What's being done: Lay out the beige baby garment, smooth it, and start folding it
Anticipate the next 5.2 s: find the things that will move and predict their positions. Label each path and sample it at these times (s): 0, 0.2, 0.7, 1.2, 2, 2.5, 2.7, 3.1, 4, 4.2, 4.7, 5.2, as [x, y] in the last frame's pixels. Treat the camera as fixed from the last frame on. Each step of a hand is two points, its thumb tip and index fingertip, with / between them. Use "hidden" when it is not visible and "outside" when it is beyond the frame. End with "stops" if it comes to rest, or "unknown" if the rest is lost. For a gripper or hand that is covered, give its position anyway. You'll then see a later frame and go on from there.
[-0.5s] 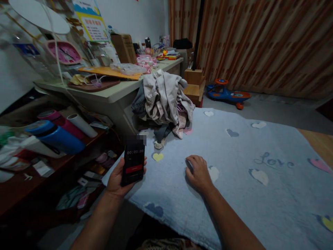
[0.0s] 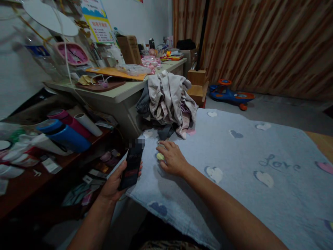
pink smartphone: [132, 165] [128, 165] [129, 163] [130, 160] [136, 157] [132, 157] [131, 157] [135, 159] stops
left hand: [129, 162]/[136, 159] [127, 162]/[133, 159] [129, 160]/[133, 156] [130, 158]/[134, 156] [140, 162]/[133, 153] [137, 160]/[129, 152] [137, 160]/[129, 153] [137, 160]/[130, 153] [139, 160]/[132, 153] [139, 161]/[132, 154] [149, 147]/[141, 137] [178, 110]/[175, 98]
right hand: [161, 161]/[156, 149] [152, 158]/[150, 146] [163, 145]/[165, 136] [186, 170]/[186, 155] [204, 175]/[203, 163] stops

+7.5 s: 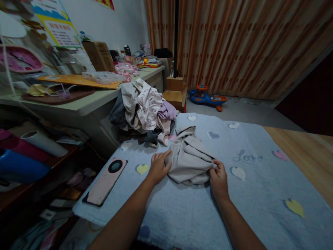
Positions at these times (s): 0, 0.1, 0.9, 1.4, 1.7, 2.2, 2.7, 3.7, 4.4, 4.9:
beige long-sleeved baby shirt: [189, 160] [189, 160] [194, 155] [192, 163] [190, 164] [191, 168] [193, 169] [202, 173] [199, 157] [198, 160]
left hand: [170, 164]/[172, 152] [171, 165]/[173, 156] [159, 157]/[158, 149] [164, 155]/[164, 160] [166, 156]/[164, 163] [170, 180]/[170, 172] [158, 165]/[164, 164] [155, 144]/[154, 149] [170, 149]/[165, 138] [183, 184]/[181, 172]
right hand: [210, 166]/[210, 161] [206, 167]/[208, 161] [240, 160]/[240, 157] [215, 165]/[214, 151] [197, 164]/[198, 149] [222, 174]/[219, 172] [240, 204]/[240, 207] [251, 166]/[251, 166] [236, 148]/[242, 140] [225, 179]/[223, 179]

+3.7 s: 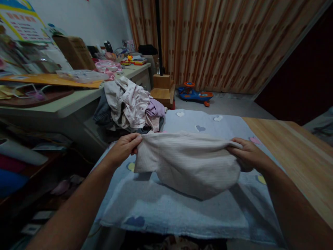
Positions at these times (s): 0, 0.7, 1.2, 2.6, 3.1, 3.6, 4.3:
beige long-sleeved baby shirt: [188, 161] [187, 149] [185, 151] [184, 161] [185, 172] stops
left hand: [143, 139]/[143, 144] [159, 144]/[154, 133] [173, 174]/[172, 164] [161, 173]/[163, 160] [149, 183]/[156, 171] [146, 152]/[143, 146] [145, 131]/[146, 125]
right hand: [228, 149]/[229, 150] [218, 137]/[223, 130] [210, 165]/[209, 165] [209, 173]/[212, 162] [223, 198]/[211, 190] [221, 155]/[226, 151] [231, 148]/[228, 147]

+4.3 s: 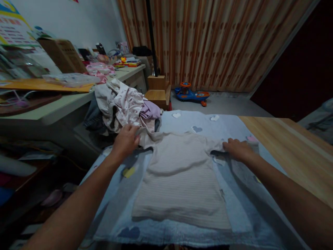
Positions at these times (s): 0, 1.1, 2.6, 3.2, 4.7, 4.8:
left hand: [138, 136]/[140, 129] [160, 136]/[160, 131] [143, 150]/[147, 146] [132, 146]/[128, 143] [153, 126]/[154, 122] [153, 122]/[154, 119]
right hand: [228, 149]/[225, 148] [205, 135]/[203, 134] [194, 154]/[195, 147] [163, 146]/[160, 136] [163, 152]/[163, 144] [163, 152]/[163, 144]

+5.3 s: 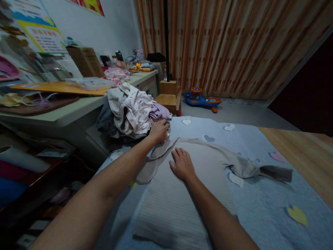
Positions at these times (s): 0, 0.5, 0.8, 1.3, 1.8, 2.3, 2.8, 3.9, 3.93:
left hand: [166, 132]/[168, 127] [142, 111]/[120, 94] [134, 114]/[122, 99] [137, 116]/[126, 102] [165, 145]/[171, 141] [169, 146]/[165, 138] [160, 152]/[159, 150] [171, 138]/[174, 133] [172, 138]/[174, 133]
right hand: [170, 162]/[171, 152] [171, 161]/[171, 153] [170, 161]/[171, 153] [170, 162]/[172, 153] [171, 162]/[172, 154] [175, 164]/[174, 156] [219, 163]/[215, 158] [212, 166]/[210, 161] [212, 166]/[210, 161]

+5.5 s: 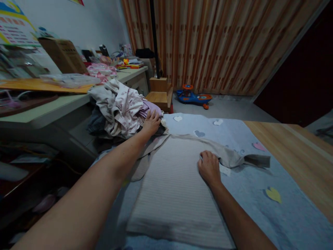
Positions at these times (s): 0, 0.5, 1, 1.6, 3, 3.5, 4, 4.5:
left hand: [160, 124]/[163, 120] [163, 131]/[164, 128] [160, 126]/[160, 119] [162, 128]/[166, 120] [147, 156]/[152, 151] [146, 149]/[151, 147] [146, 148]/[151, 146] [157, 137]/[158, 135]
right hand: [202, 160]/[200, 155] [202, 160]/[200, 156] [202, 160]/[200, 155] [202, 160]/[200, 156] [202, 160]/[201, 156] [205, 144]/[205, 138] [205, 141]/[205, 138] [205, 138]/[205, 138]

